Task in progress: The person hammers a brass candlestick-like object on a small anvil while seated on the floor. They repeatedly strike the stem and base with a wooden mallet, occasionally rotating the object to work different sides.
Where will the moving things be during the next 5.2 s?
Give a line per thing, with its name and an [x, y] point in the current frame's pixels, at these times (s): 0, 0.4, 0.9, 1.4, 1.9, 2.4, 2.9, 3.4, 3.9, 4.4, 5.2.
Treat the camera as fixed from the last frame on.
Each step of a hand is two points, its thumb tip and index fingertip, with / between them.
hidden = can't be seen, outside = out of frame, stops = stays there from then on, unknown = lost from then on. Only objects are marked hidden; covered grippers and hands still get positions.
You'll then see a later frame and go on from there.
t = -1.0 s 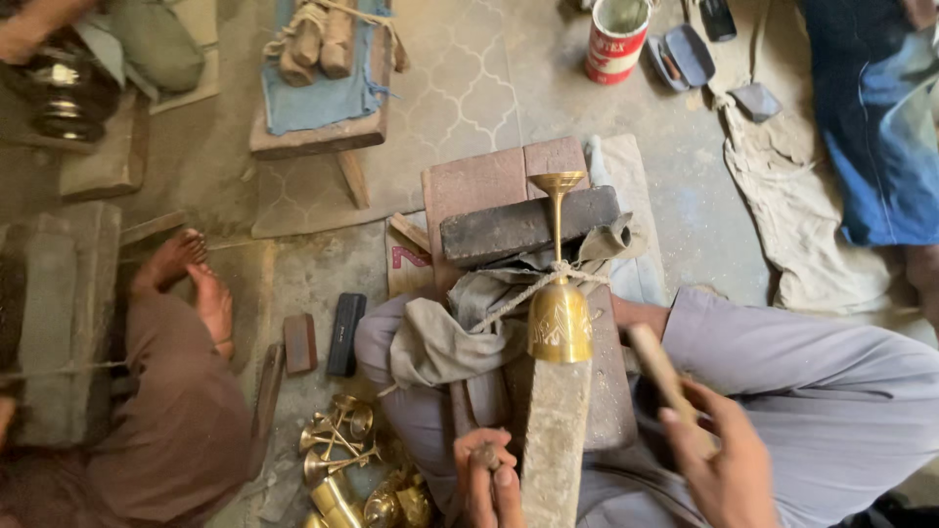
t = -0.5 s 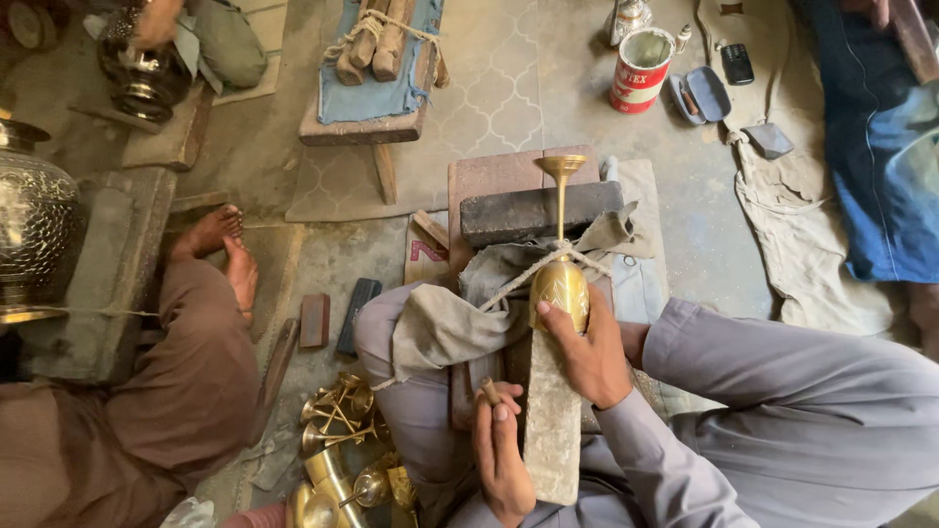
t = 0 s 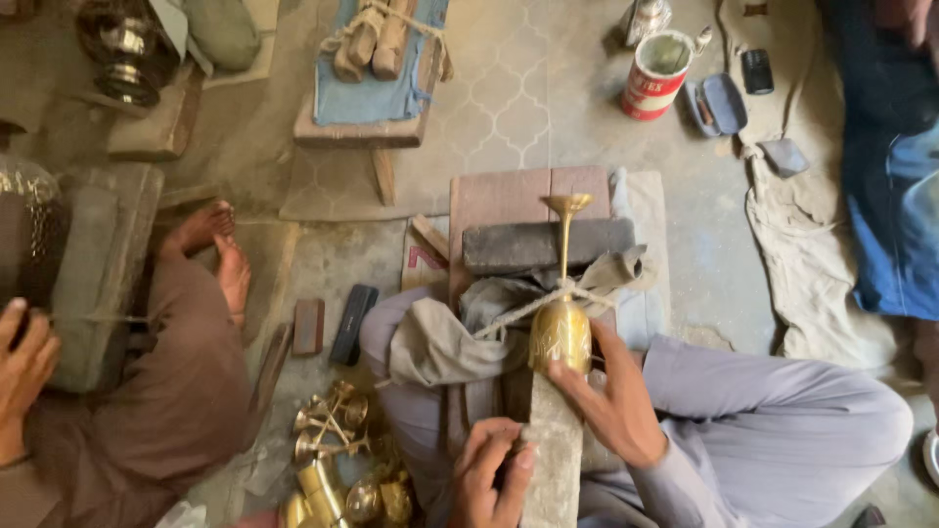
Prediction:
wooden mallet stick: [649, 445] [641, 452] [788, 405] [666, 297] [670, 288] [670, 289] [680, 282] [701, 272] [716, 256] [747, 243] [699, 285]
small metal chisel: [521, 440] [484, 363] [575, 321] [575, 337] [577, 335] [581, 327] [584, 327] [599, 321] [602, 322] stops
engraved brass goblet: [562, 308] [575, 328] stops
left hand: [518, 455]/[515, 442] [513, 383]/[494, 357] [595, 342]/[581, 312] [598, 343]/[589, 312] [598, 344]/[588, 316] [599, 346]/[589, 318] [599, 348]/[589, 320] [613, 338]/[602, 319] [613, 348]/[598, 323] [614, 344]/[594, 328] [613, 340]/[598, 320]
right hand: [555, 369]/[579, 325] [634, 492]/[674, 459] [749, 438]/[807, 397] [716, 315]/[695, 264] [718, 304]/[697, 262] [719, 320]/[704, 270] [721, 321]/[717, 276] [741, 310]/[734, 259] [723, 302]/[717, 265] [722, 316]/[715, 285] [727, 305]/[713, 275]

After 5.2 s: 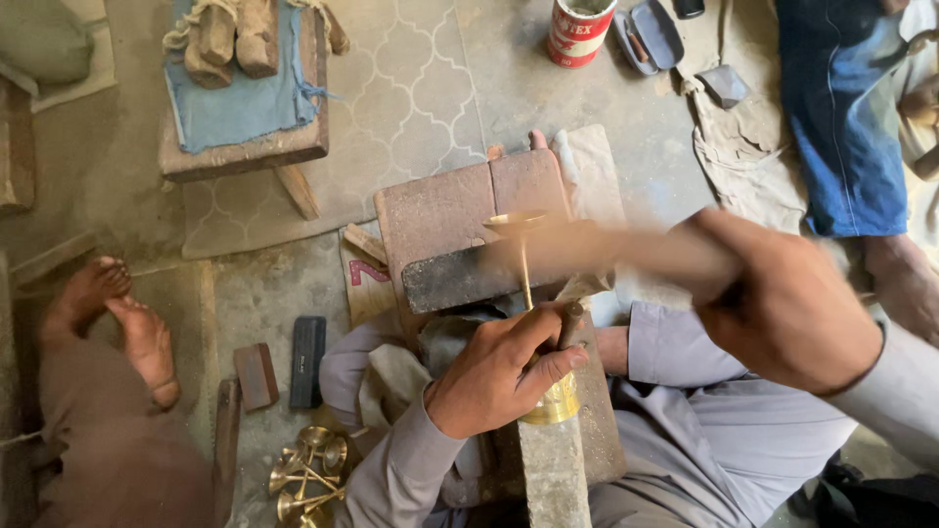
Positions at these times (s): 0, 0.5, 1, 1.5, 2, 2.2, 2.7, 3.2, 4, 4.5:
wooden mallet stick: [668, 261] [655, 269] [668, 268] [663, 259] [662, 236] [653, 238] [659, 210] [636, 242] [643, 232] [660, 231]
small metal chisel: [569, 327] [565, 326] [560, 324] [558, 327] [555, 316] [554, 313] [554, 310] [552, 314] [546, 312] hidden
left hand: [583, 357]/[562, 331] [578, 352]/[565, 326] [576, 351]/[564, 323] [577, 346]/[560, 318] [572, 349]/[567, 313] [571, 351]/[566, 314] [572, 344]/[571, 309] [573, 344]/[569, 308] [566, 337]/[567, 301] [528, 321]/[532, 295]
right hand: [701, 282]/[682, 248] [702, 273]/[683, 239] [703, 272]/[692, 237] [716, 266]/[687, 220] [698, 277]/[694, 231] [689, 269]/[684, 222] [715, 261]/[697, 231] [678, 236]/[647, 205] [697, 220]/[669, 196] [722, 233]/[702, 207]

